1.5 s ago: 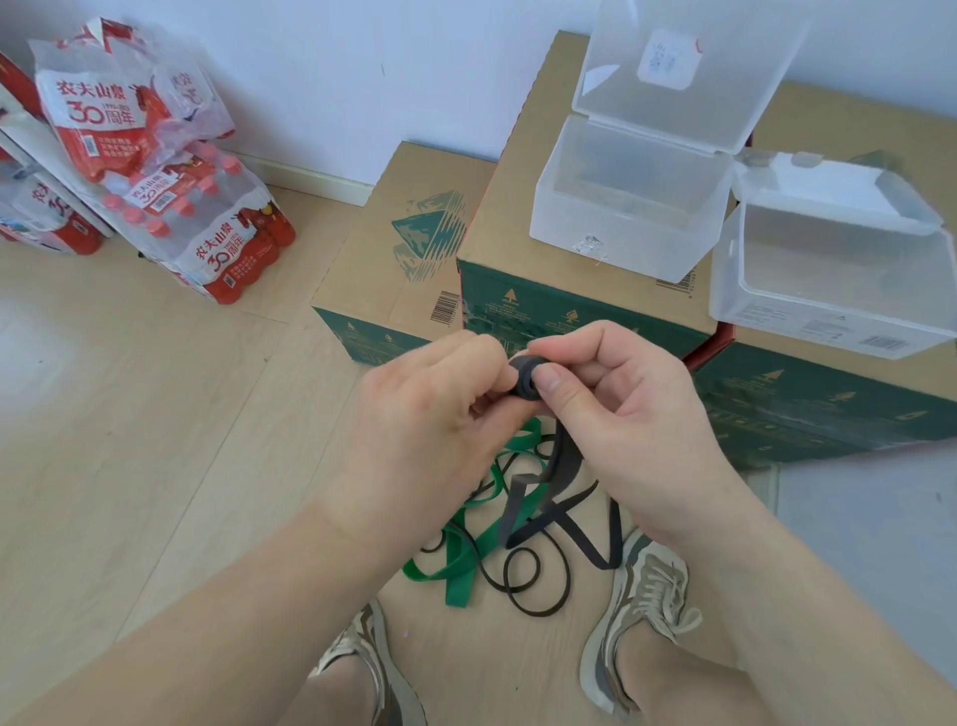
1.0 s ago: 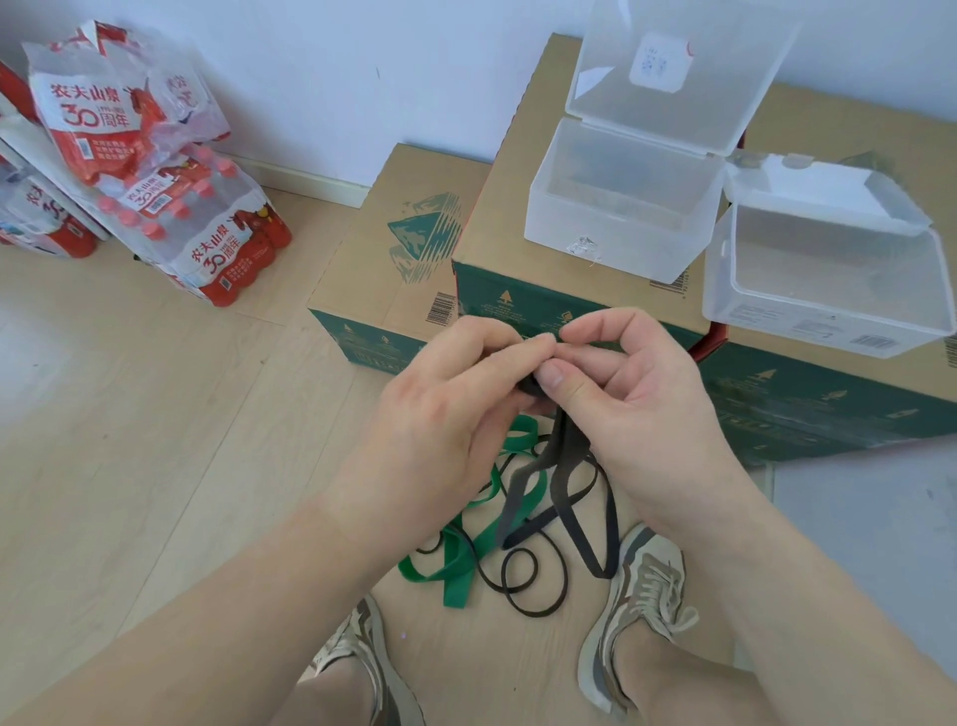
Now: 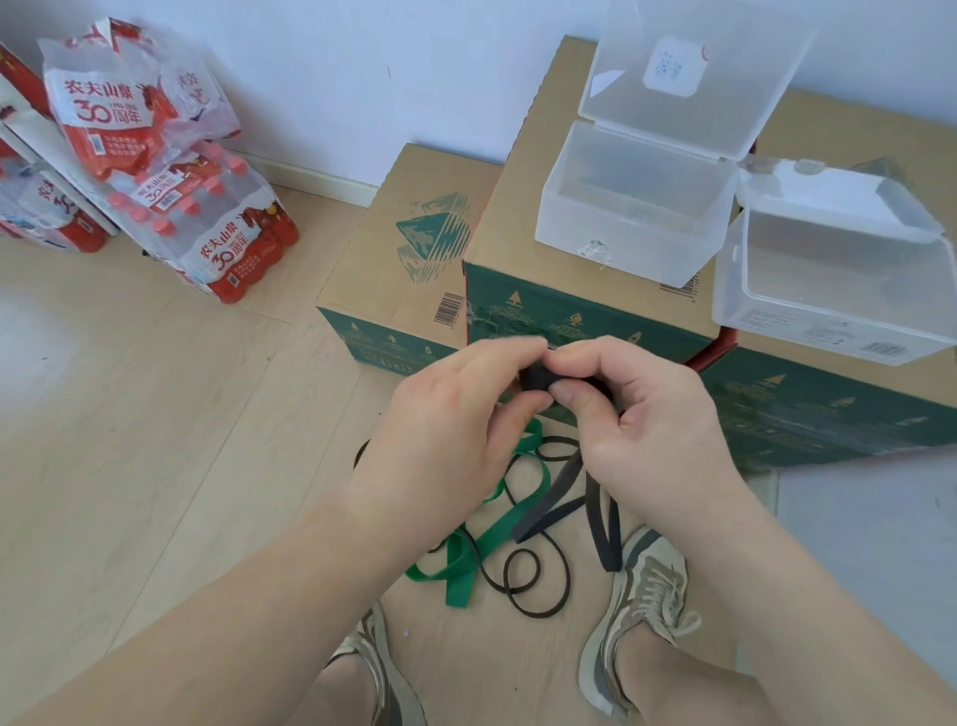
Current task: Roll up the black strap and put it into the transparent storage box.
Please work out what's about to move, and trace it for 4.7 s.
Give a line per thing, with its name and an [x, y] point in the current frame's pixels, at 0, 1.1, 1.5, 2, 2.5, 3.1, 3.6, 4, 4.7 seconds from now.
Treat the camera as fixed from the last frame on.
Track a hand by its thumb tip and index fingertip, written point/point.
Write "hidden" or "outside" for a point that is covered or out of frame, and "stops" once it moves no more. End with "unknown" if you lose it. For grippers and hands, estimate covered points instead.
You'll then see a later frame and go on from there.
black strap: [540, 379] [545, 375] [538, 356] [536, 372] [543, 361] [545, 341] [548, 379] [543, 374] [552, 375]
left hand: [536, 394]/[536, 343] [533, 403]/[532, 343] [543, 386]/[522, 339] [534, 397]/[525, 360] [532, 387]/[524, 351] [537, 370]/[508, 339] [521, 390]/[539, 344] [521, 395]/[543, 338] [545, 397]/[537, 352]
right hand: [563, 387]/[543, 367] [555, 393]/[571, 362] [562, 378]/[545, 331] [560, 390]/[568, 358] [568, 383]/[564, 355] [562, 368]/[568, 313] [558, 396]/[569, 352] [573, 385]/[548, 364] [585, 380]/[574, 352]

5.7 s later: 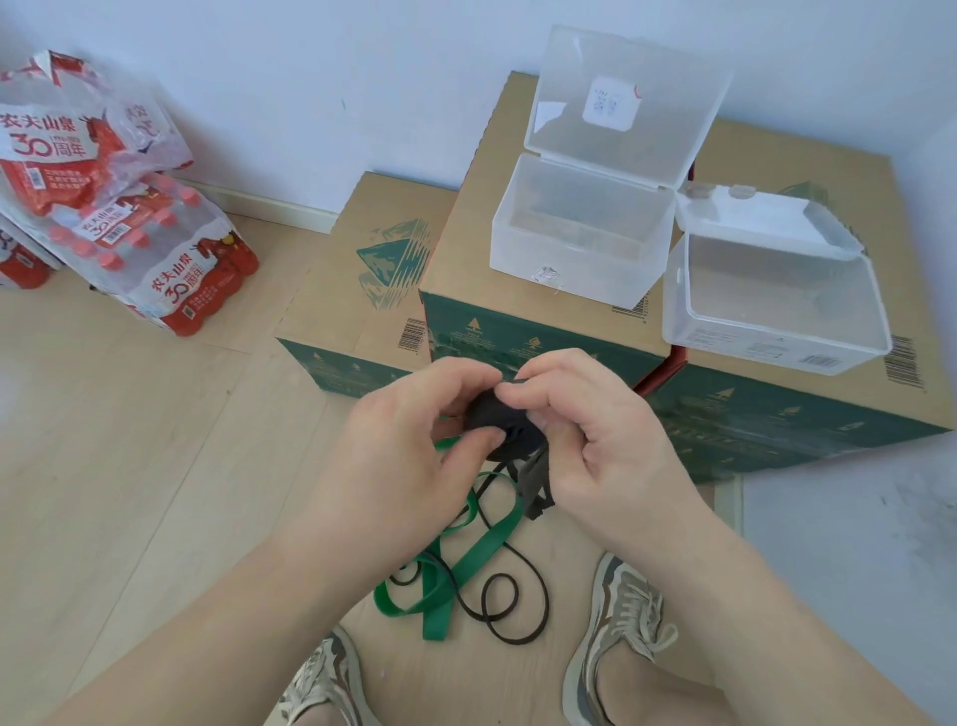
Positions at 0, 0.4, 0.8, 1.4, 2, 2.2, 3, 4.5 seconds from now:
black strap: [507, 424] [505, 379] [506, 428] [509, 428] [510, 398] [500, 431] [503, 413] [502, 402]
left hand: [489, 432]/[505, 378] [479, 391]/[467, 350] [489, 423]/[515, 378] [489, 441]/[513, 378] [493, 407]/[481, 348] [492, 437]/[510, 376] [485, 411]/[500, 369] [472, 404]/[468, 363]
right hand: [551, 412]/[508, 400] [537, 393]/[540, 343] [536, 423]/[502, 401] [540, 419]/[512, 395] [548, 396]/[539, 358] [548, 417]/[508, 403] [531, 416]/[537, 385] [540, 408]/[540, 352]

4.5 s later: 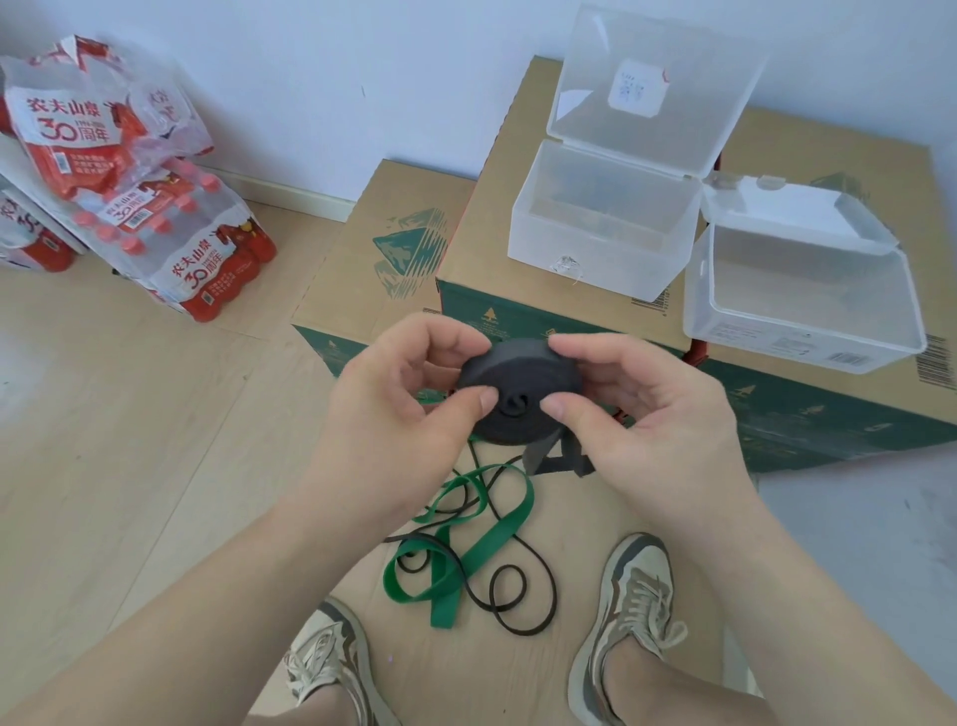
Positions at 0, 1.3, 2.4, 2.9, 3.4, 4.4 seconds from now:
black strap: [517, 392] [512, 421] [513, 395] [513, 391] [515, 426] [523, 419]
left hand: [487, 393]/[484, 351] [498, 416]/[516, 362] [490, 399]/[497, 352] [479, 383]/[495, 321] [504, 407]/[512, 372] [501, 393]/[499, 371]
right hand: [556, 399]/[558, 342] [555, 413]/[519, 386] [561, 392]/[557, 356] [555, 388]/[572, 357] [551, 400]/[541, 374] [555, 396]/[564, 365]

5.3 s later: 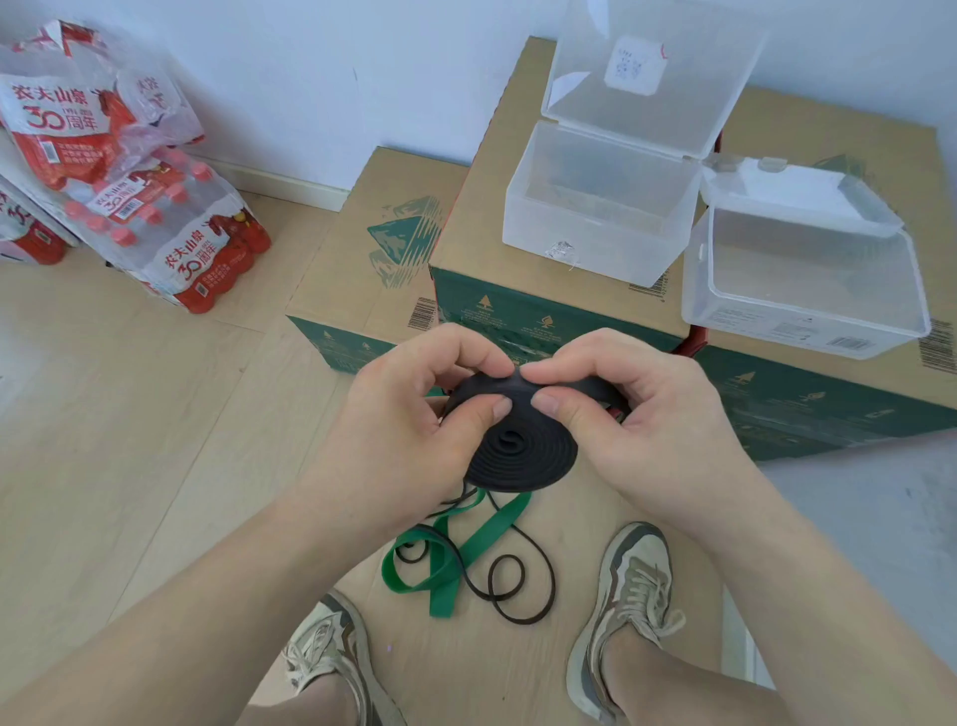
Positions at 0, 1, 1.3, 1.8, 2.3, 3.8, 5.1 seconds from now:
black strap: [513, 434] [524, 416] [524, 409] [524, 415] [526, 397] [725, 242] [649, 246]
left hand: [496, 402]/[506, 373] [505, 399]/[503, 367] [503, 384]/[499, 353] [506, 389]/[508, 357] [499, 367]/[495, 329] [612, 225]/[626, 192] [573, 275]/[589, 171]
right hand: [540, 400]/[530, 381] [563, 367]/[556, 338] [570, 365]/[574, 347] [576, 372]/[586, 361] [578, 344]/[595, 329] [788, 204]/[835, 187] [697, 205]/[703, 182]

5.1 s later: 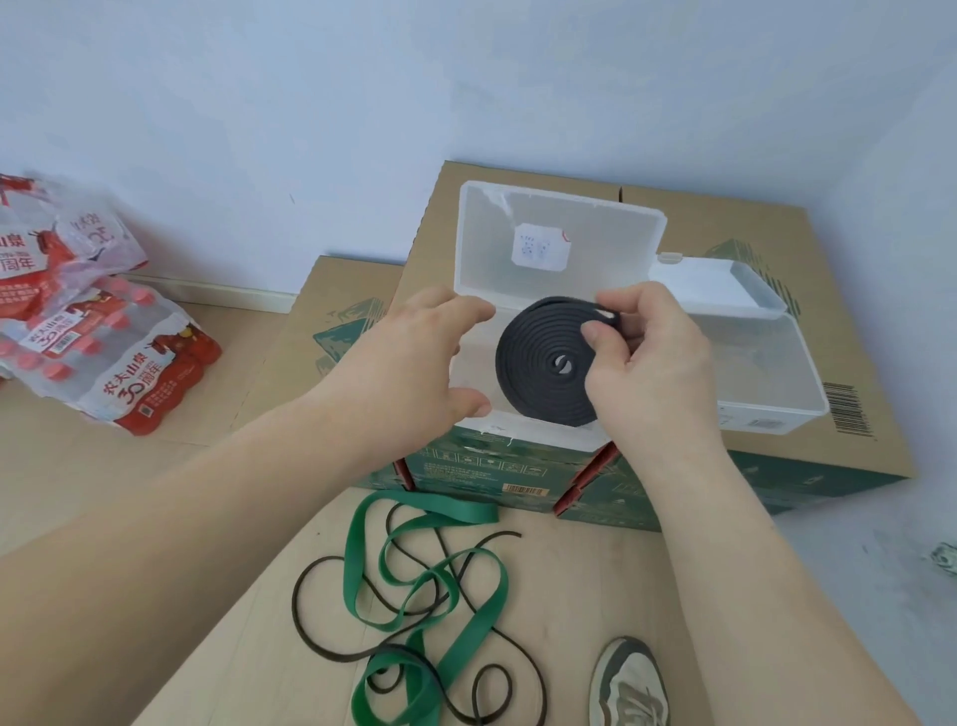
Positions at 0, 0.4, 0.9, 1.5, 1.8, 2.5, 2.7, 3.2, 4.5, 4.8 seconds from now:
black strap: [559, 362] [548, 375] [547, 388] [544, 398] [556, 406] [561, 412] [563, 412] [568, 411] [561, 426] [559, 425]
transparent storage box with sticker on lid: [538, 362] [538, 362] [538, 362] [537, 384] [534, 391] [553, 398] [555, 400] [568, 404] [559, 433] [563, 425]
left hand: [491, 398]/[493, 300] [493, 403]/[506, 303] [548, 412]/[535, 314] [549, 422]/[560, 381] [555, 429]/[549, 373] [561, 431]/[575, 370] [560, 429]/[575, 374] [578, 412]/[587, 356] [550, 471]/[550, 416] [547, 439]/[561, 370]
right hand: [595, 323]/[596, 303] [582, 332]/[574, 312] [580, 352]/[565, 331] [584, 399]/[573, 365] [596, 359]/[593, 333] [611, 368]/[608, 388] [606, 369]/[605, 389] [612, 402]/[600, 398] [634, 400]/[621, 389] [594, 404]/[595, 384]

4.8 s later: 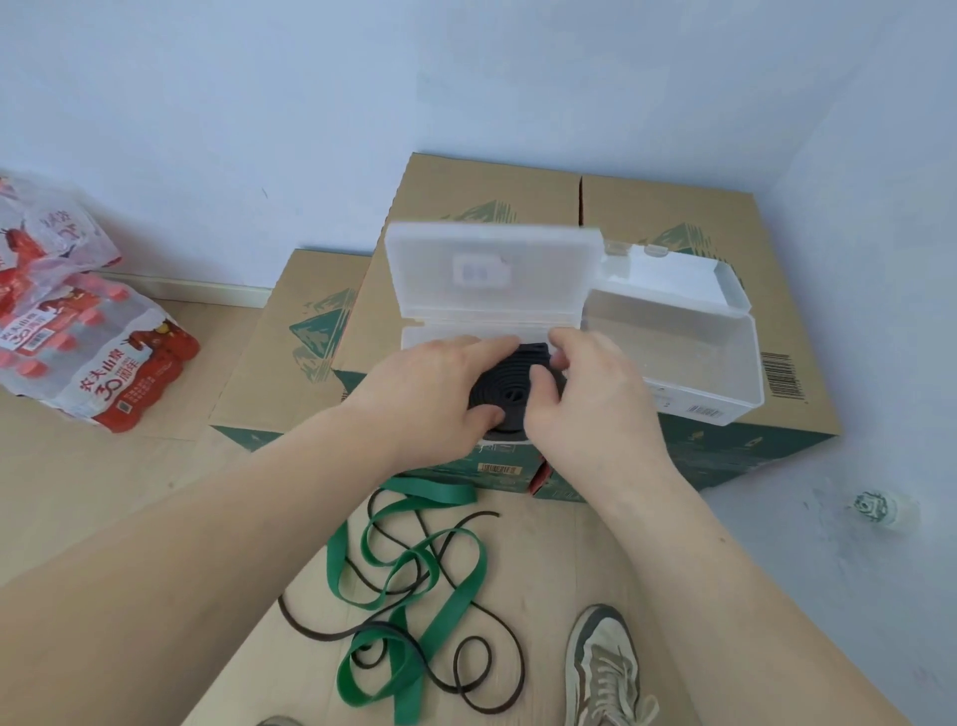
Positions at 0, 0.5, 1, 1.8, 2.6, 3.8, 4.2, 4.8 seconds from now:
black strap: [513, 392] [507, 337] [510, 323] [518, 351] [514, 372] [512, 359] [504, 273] [503, 295]
transparent storage box with sticker on lid: [492, 374] [487, 329] [483, 317] [491, 333] [493, 348] [494, 345] [492, 308] [492, 308]
transparent storage box with white flap lid: [673, 343] [664, 334] [663, 333] [676, 310] stops
left hand: [502, 405]/[515, 343] [488, 341]/[487, 329] [502, 326]/[493, 329] [512, 364]/[496, 304] [494, 325]/[474, 319] [485, 339]/[497, 311] [470, 251]/[489, 216] [466, 286]/[452, 239]
right hand: [543, 371]/[545, 354] [535, 375]/[541, 327] [534, 359]/[536, 331] [497, 394]/[535, 268] [497, 423]/[536, 298] [495, 412]/[535, 296] [502, 328]/[591, 197] [591, 247]/[542, 288]

